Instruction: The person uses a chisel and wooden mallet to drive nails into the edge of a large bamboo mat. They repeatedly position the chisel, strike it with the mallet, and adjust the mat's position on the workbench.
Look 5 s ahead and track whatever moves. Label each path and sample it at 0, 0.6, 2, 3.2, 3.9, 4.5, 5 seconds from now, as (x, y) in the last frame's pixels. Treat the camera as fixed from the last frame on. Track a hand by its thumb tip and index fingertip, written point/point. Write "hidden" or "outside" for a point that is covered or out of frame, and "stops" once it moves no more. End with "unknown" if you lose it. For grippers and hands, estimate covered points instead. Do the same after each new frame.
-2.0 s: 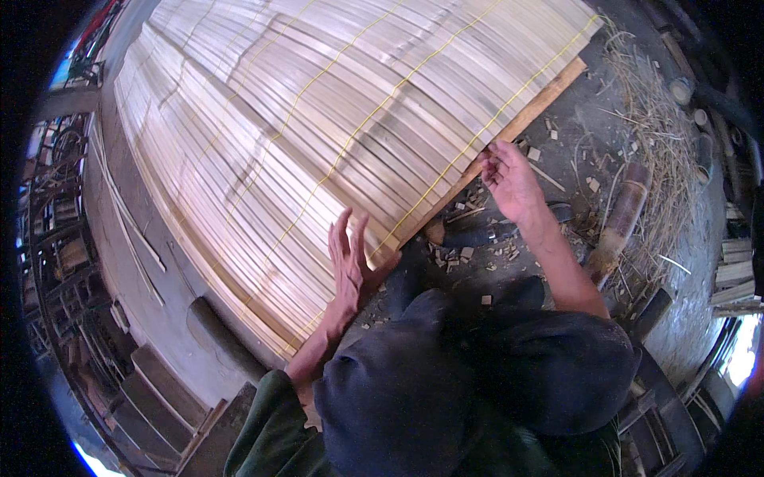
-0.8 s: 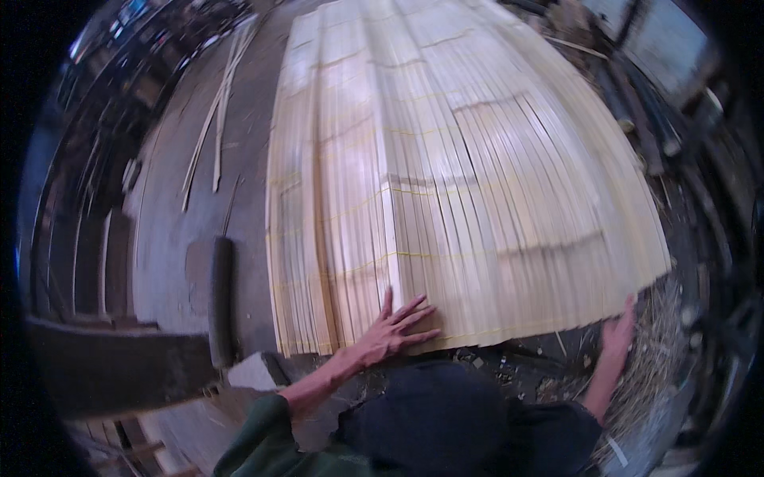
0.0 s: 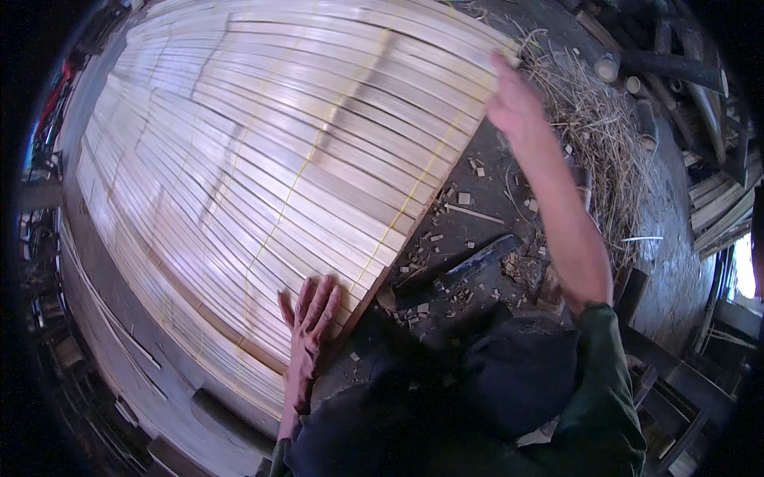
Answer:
large bamboo slat mat: (251, 161) (265, 160) (262, 144) stops
dark machete blade: (460, 267) (460, 267) (460, 267) (445, 162) stops
brown bamboo log mallet: (578, 209) (578, 209) (578, 209) (548, 236) stops
left hand: (339, 320)/(338, 287) (341, 324)/(338, 293) (416, 266)/(407, 233) (432, 204)/(413, 220) (428, 199)/(409, 216) stops
right hand: (485, 55)/(472, 60) (451, 104)/(452, 113) (525, 262)/(537, 249) (538, 271)/(550, 259) stops

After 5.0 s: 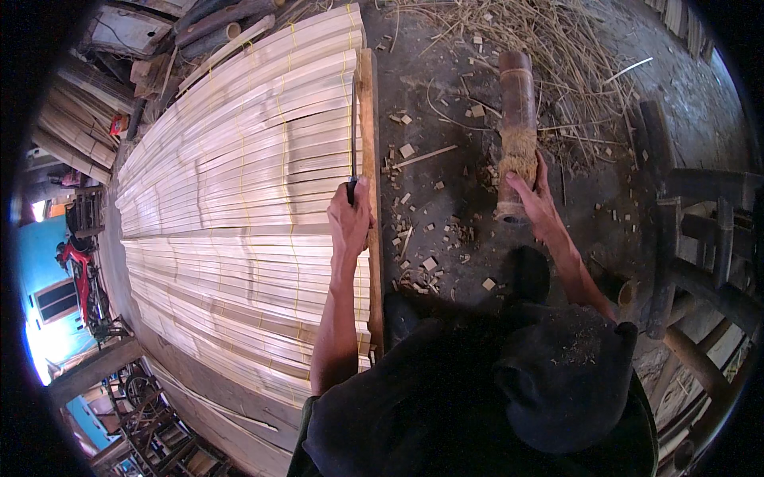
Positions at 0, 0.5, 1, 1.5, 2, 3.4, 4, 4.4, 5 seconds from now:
dark machete blade: (353, 141) (353, 141) (352, 143) (355, 139) (350, 138) (350, 147) (355, 143) (355, 158) (362, 163)
brown bamboo log mallet: (517, 132) (517, 134) (516, 133) (518, 131) (477, 27) (420, 29) (417, 97) (462, 127) (374, 76)
left hand: (365, 178)/(364, 199) (364, 180)/(365, 199) (363, 182)/(363, 202) (364, 180)/(362, 199) (362, 178)/(359, 194) (364, 187)/(365, 206) (365, 183)/(364, 206) (364, 197)/(362, 213) (371, 209)/(371, 222)
right hand: (511, 172)/(532, 150) (511, 173)/(531, 150) (511, 172)/(530, 151) (509, 172)/(530, 150) (471, 106)/(530, 32) (456, 129)/(503, 47) (458, 176)/(472, 114) (485, 202)/(509, 146) (431, 161)/(455, 88)

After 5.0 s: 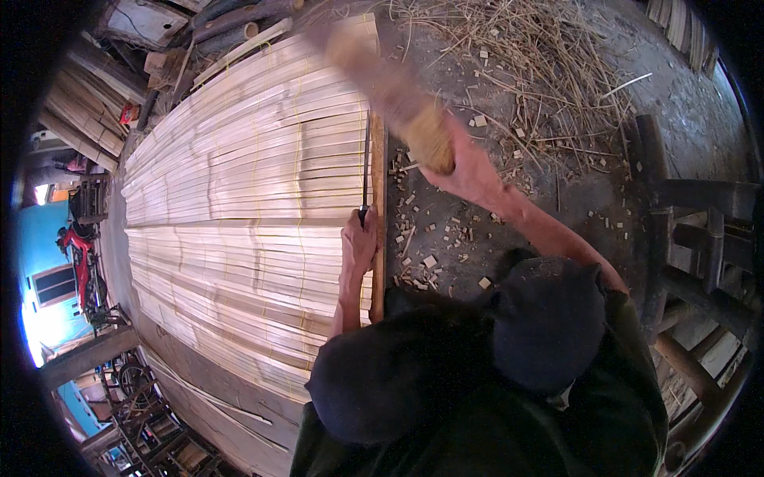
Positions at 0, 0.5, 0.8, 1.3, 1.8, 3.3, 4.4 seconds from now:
dark machete blade: (366, 167) (356, 178) (359, 180) (359, 183) (363, 187) (365, 210) (355, 211)
brown bamboo log mallet: (382, 89) (407, 123) (416, 99) (434, 56) (378, 132) (388, 147) (409, 140)
left hand: (374, 210)/(373, 223) (367, 214)/(364, 227) (365, 214)/(366, 233) (368, 220)/(368, 238) (372, 225)/(368, 235) (374, 246)/(369, 254) (369, 243)/(365, 256)
right hand: (429, 167)/(453, 102) (445, 192)/(459, 135) (457, 177)/(474, 115) (442, 125)/(487, 39) (432, 196)/(431, 137) (440, 207)/(442, 145) (455, 210)/(467, 151)

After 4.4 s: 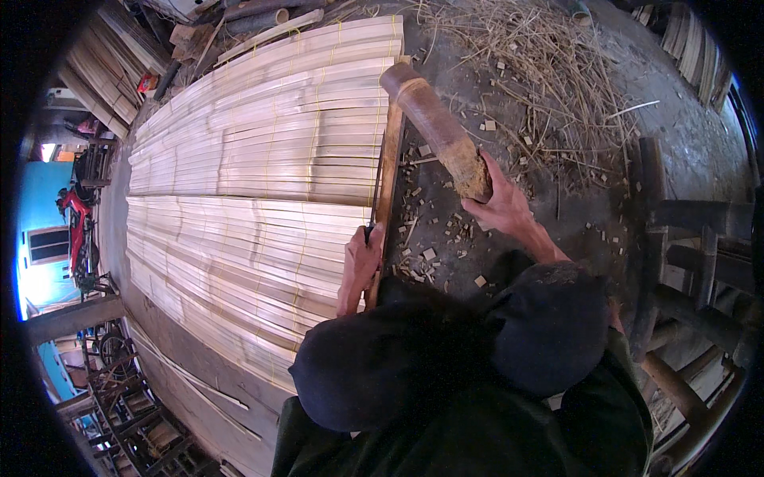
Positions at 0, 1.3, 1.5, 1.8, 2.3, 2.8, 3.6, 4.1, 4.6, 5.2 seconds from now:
dark machete blade: (376, 191) (378, 212) (378, 218) (380, 220) (376, 224) (378, 235) (453, 224) stops
brown bamboo log mallet: (439, 129) (438, 116) (480, 81) (412, 169) (453, 84) (451, 152) (549, 146) stops
left hand: (385, 224)/(378, 237) (380, 250)/(372, 260) (381, 256)/(376, 267) (385, 251)/(376, 261) (379, 265)/(373, 275) (386, 268)/(376, 273) (394, 246)/(358, 224) (394, 263)/(359, 234) (392, 270)/(363, 242) (362, 174)/(334, 156)
right hand: (472, 202)/(490, 149) (470, 200)/(495, 140) (462, 170)/(515, 92) (458, 226)/(462, 173) (452, 192)/(492, 115) (483, 221)/(499, 170) (456, 158)/(458, 147) (381, 137)/(390, 146) (388, 130)/(413, 141) (372, 139)/(367, 119)

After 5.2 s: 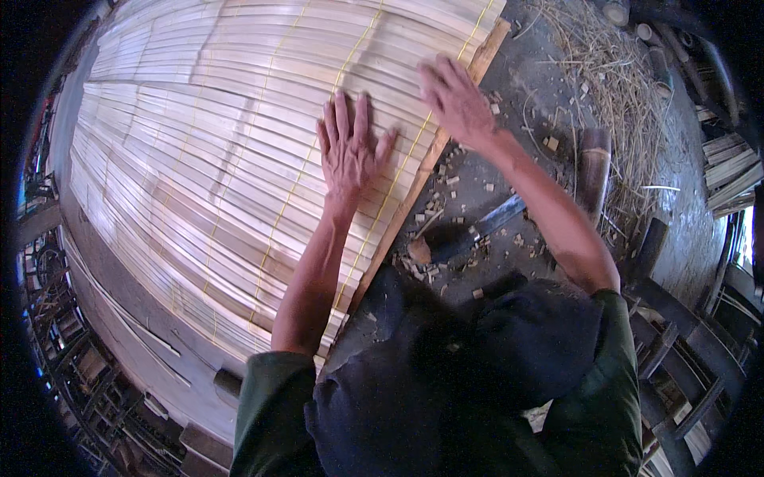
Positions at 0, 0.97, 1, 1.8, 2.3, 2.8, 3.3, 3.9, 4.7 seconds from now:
large bamboo slat mat: (245, 141) (279, 144) stops
dark machete blade: (476, 230) (499, 214) (497, 215) (417, 186) (409, 193) (402, 198) (409, 196) (408, 206) (395, 212)
brown bamboo log mallet: (592, 188) (585, 198) (583, 198) (570, 196) (572, 197) (658, 172) (503, 140) (630, 121) (490, 132)
left hand: (391, 131)/(363, 93) (453, 254)/(447, 227) (453, 256)/(446, 229) (399, 225)/(383, 231) (390, 235)/(376, 237) (385, 245)/(372, 246) (386, 242)/(367, 240) (384, 250)/(370, 257) (378, 253)/(359, 252)
right hand: (422, 92)/(424, 65) (562, 246)/(596, 231) (562, 245)/(592, 231) (561, 231)/(566, 216) (557, 232)/(566, 218) (611, 227)/(682, 190) (503, 233)/(537, 190) (592, 225)/(671, 183) (498, 238)/(534, 187)

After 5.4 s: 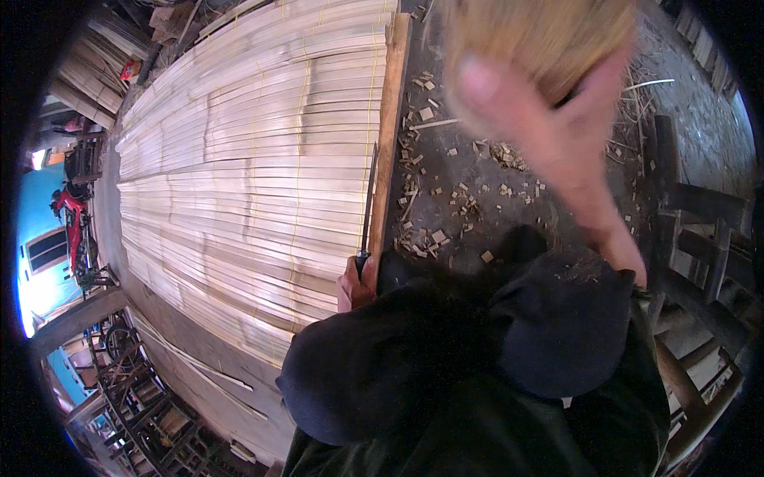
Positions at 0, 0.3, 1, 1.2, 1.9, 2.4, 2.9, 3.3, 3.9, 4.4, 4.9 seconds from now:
dark machete blade: (368, 215) (372, 221) (369, 223) (366, 225) (371, 232) (369, 235) (368, 239) (366, 237) (365, 252) stops
brown bamboo log mallet: (537, 24) (377, 142) (436, 110) (434, 110) (394, 169) (422, 127) (431, 60) (402, 155) (452, 87) (415, 152) (484, 110)
left hand: (371, 259)/(364, 268) (378, 262)/(367, 266) (378, 269)/(368, 266) (378, 281)/(367, 270) (371, 270)/(363, 268) (371, 282)/(352, 268) (375, 282)/(354, 270) (373, 277)/(353, 264) (373, 288)/(354, 278) (371, 290)/(352, 281) (369, 295)/(351, 287)
right hand: (460, 85)/outside (442, 206)/(440, 151) (475, 197)/(490, 141) (473, 199)/(490, 144) (458, 218)/(450, 165) (463, 205)/(474, 149) (449, 197)/(474, 104) (461, 216)/(462, 164) (478, 197)/(508, 128) (473, 218)/(474, 165) (506, 191)/(528, 142)

